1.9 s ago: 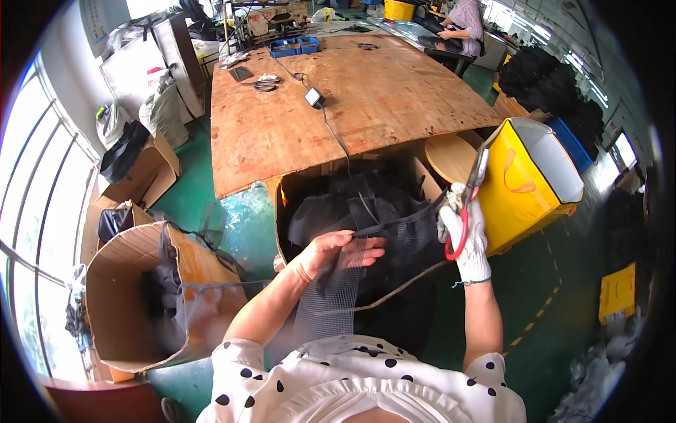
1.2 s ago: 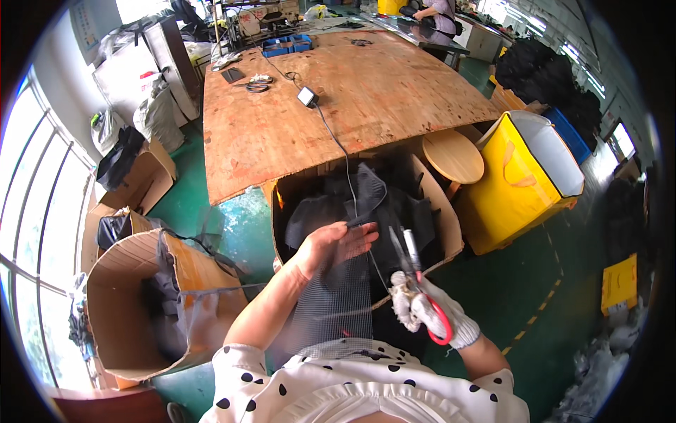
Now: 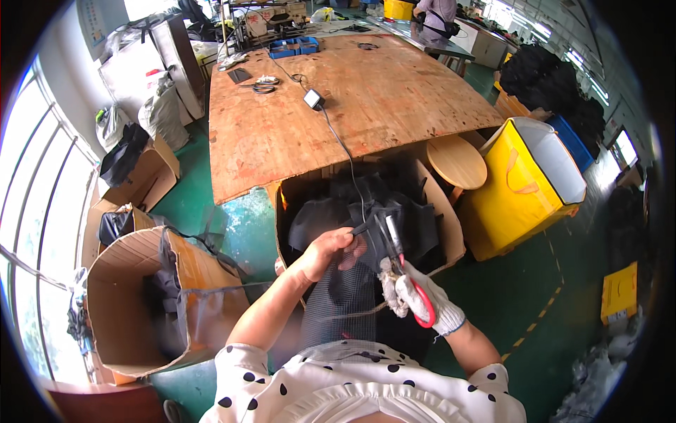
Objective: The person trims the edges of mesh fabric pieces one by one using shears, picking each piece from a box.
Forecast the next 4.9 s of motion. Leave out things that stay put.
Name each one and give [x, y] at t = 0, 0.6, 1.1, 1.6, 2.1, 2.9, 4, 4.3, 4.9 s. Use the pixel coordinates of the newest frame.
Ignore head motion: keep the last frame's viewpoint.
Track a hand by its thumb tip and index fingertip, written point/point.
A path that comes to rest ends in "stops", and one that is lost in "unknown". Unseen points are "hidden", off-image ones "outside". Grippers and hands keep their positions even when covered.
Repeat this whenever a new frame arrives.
red-handled shears: [402, 266] [393, 265] [412, 239] [464, 209] [504, 201] [498, 220] [394, 264] [393, 254] [403, 253]
black mesh piece: [346, 291] [345, 292] [354, 289] [385, 268] [409, 254] [387, 231] [382, 204] [386, 203] [403, 216]
black mesh piece: hidden hidden hidden hidden [307, 289] [324, 292] [346, 291] [348, 288] [350, 286]
left hand: [350, 232]/[354, 250] [357, 242]/[363, 257] [382, 247]/[380, 249] [341, 266]/[337, 251] [363, 250]/[357, 242] [326, 222]/[352, 227] [346, 237]/[365, 236] [346, 230]/[362, 232] [356, 231]/[361, 246]
right hand: [401, 259]/[388, 275] [391, 261]/[381, 280] [385, 259]/[399, 227] [441, 225]/[445, 201] [479, 212]/[485, 186] [488, 210]/[481, 212] [390, 270]/[377, 280] [393, 257]/[382, 270] [399, 258]/[390, 264]

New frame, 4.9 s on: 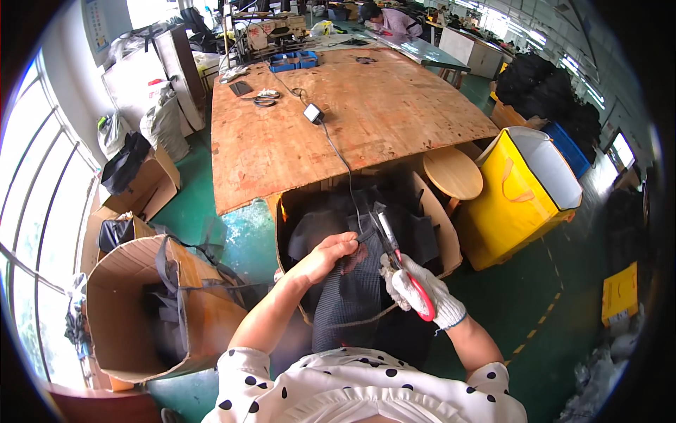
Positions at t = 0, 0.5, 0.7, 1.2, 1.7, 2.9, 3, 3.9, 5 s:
red-handled shears: [399, 261] [396, 267] [396, 266] [413, 236] [461, 206] [484, 278] [470, 279] [386, 266] [488, 218]
black mesh piece: [349, 294] [347, 297] [345, 297] [352, 295] [384, 264] [383, 222] [383, 223] [384, 219] hidden
black mesh piece: hidden hidden hidden hidden hidden [336, 289] [336, 289] [340, 293] [397, 267]
left hand: [354, 240]/[359, 255] [357, 244]/[360, 259] [357, 244]/[358, 260] [375, 244]/[374, 246] [339, 263]/[335, 251] [334, 238]/[354, 230] [335, 239]/[354, 231] [343, 247]/[353, 249] [353, 264]/[353, 264]
right hand: [396, 266]/[387, 272] [389, 278]/[382, 280] [393, 269]/[384, 274] [393, 251]/[399, 231] [441, 223]/[447, 198] [490, 253]/[481, 253] [471, 256]/[461, 259] [383, 269]/[375, 278] [463, 231]/[472, 202]

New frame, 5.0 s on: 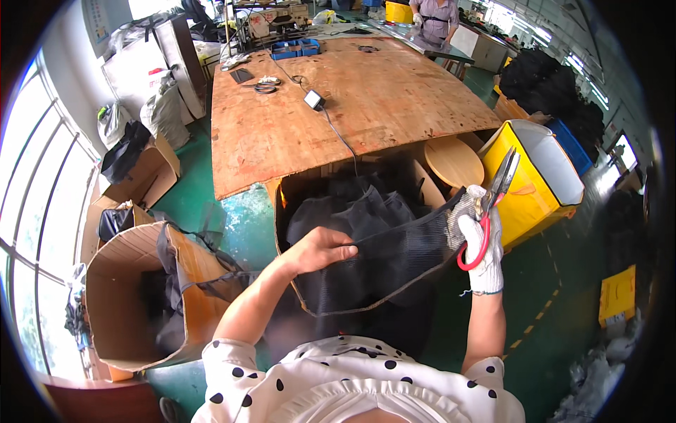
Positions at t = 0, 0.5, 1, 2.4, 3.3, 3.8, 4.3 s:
red-handled shears: [489, 206] [488, 207] [427, 285] [395, 269] [406, 241] [477, 205] [456, 204]
black mesh piece: [396, 254] [392, 230] [374, 208] [393, 216] hidden hidden hidden
black mesh piece: hidden [301, 289] [327, 285] [356, 287] [364, 286] [405, 259] [386, 242]
left hand: [352, 249]/[352, 250] [338, 228]/[354, 238] [343, 221]/[360, 226] [359, 234]/[357, 249] [375, 238]/[371, 247] [351, 258]/[350, 242] [337, 249]/[355, 244]
right hand: [464, 218]/[474, 191] [481, 203]/[473, 212] [420, 271]/[416, 279] [395, 257]/[382, 274] [401, 244]/[395, 243] [457, 214]/[461, 195] [459, 191]/[453, 193]

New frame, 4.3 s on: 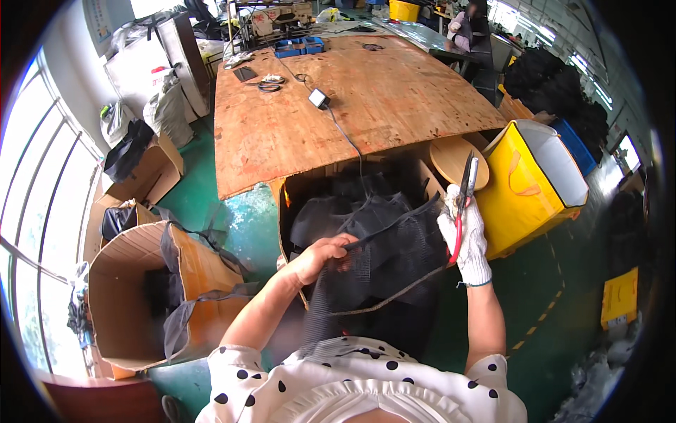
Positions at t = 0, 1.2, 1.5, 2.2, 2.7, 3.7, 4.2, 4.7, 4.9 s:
red-handled shears: [462, 206] [405, 280] [397, 268] [440, 249] [437, 299] [459, 298] [461, 275] [452, 281] [451, 277]
black mesh piece: [391, 243] [399, 229] [398, 224] [402, 226] hidden hidden hidden hidden hidden
black mesh piece: [322, 307] [322, 290] [336, 285] [357, 271] [390, 314] [395, 317] [411, 292] stops
left hand: [342, 250]/[360, 246] [340, 236]/[361, 229] [346, 242]/[368, 234] [344, 252]/[347, 242] [399, 295]/[389, 304] [385, 267]/[410, 249] [371, 238]/[368, 224] [371, 235]/[369, 224] [365, 231]/[366, 220]
right hand: [465, 192]/[459, 195] [404, 270]/[392, 289] [392, 271]/[384, 279] [429, 244]/[422, 253] [412, 311]/[423, 281] [428, 312]/[438, 290] [438, 276]/[434, 281] [429, 286]/[434, 274] [432, 280]/[432, 269]

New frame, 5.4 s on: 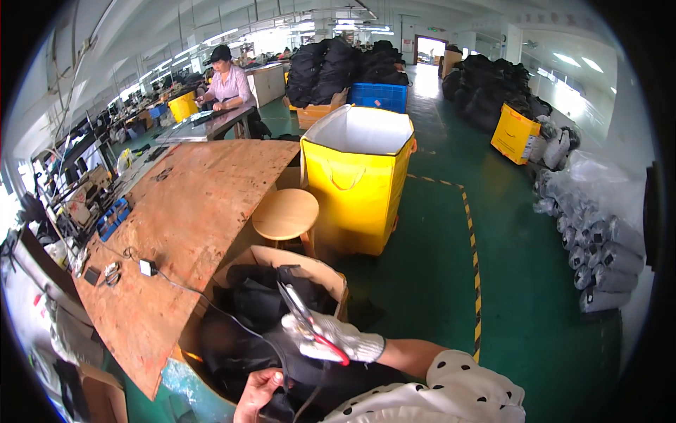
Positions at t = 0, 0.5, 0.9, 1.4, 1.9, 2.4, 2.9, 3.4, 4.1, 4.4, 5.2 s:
red-handled shears: [311, 328] [314, 280] [298, 289] [304, 278] [335, 256] [327, 344] [298, 356] [284, 347] [292, 270] [306, 258] [300, 269]
black mesh piece: [306, 375] [292, 357] [280, 354] [277, 347] [268, 319] [250, 303] [253, 302] [260, 302] hidden hidden hidden
black mesh piece: hidden hidden hidden outside [254, 399] [269, 393] [273, 397] [276, 391] [283, 352] [287, 340] [280, 350]
left hand: [279, 374]/[286, 375] [253, 404]/[242, 394] [263, 399]/[248, 384] [245, 383]/[256, 371] [223, 342]/[240, 331] [237, 346]/[250, 336] [245, 357]/[251, 346] [243, 352]/[248, 343] [251, 380]/[257, 384] [260, 364]/[267, 368] [233, 375]/[252, 370]
right hand: [302, 313]/[304, 327] [309, 292]/[296, 279] [288, 310]/[276, 292] [289, 297]/[280, 272] [321, 263]/[323, 261] [316, 337]/[316, 348] [292, 360]/[298, 368] [281, 344]/[284, 356] [282, 262]/[290, 268] [300, 246]/[310, 255] [283, 277]/[286, 277]

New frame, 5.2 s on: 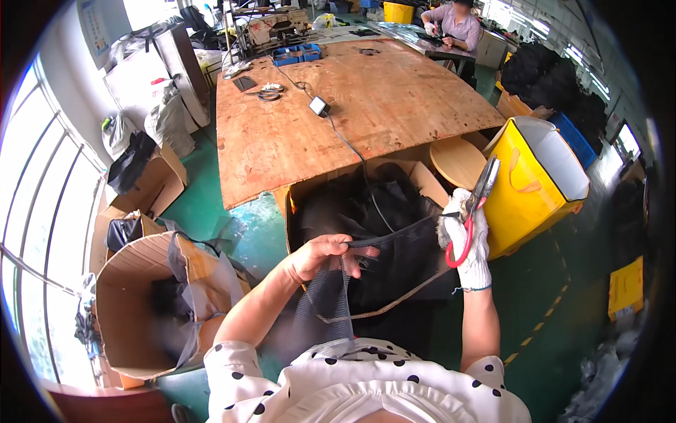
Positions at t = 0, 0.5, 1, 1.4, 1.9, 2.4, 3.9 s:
red-handled shears: [471, 211] [497, 253] [397, 285] [392, 271] [423, 249] [465, 217] [413, 291]
black mesh piece: [401, 259] [355, 198] [376, 197] [384, 204] hidden hidden hidden
black mesh piece: [322, 307] [345, 297] [351, 294] [352, 296] [367, 275] [399, 264] [369, 207]
left hand: [346, 246]/[361, 255] [333, 227]/[347, 226] [345, 235]/[355, 237] [351, 242]/[359, 245] [377, 240]/[380, 229] [366, 264]/[370, 254] [343, 237]/[366, 238]
right hand: [453, 205]/[455, 207] [491, 241]/[484, 243] [395, 276]/[386, 290] [391, 270]/[378, 279] [425, 231]/[417, 230] [462, 210]/[461, 210] [412, 278]/[403, 289]

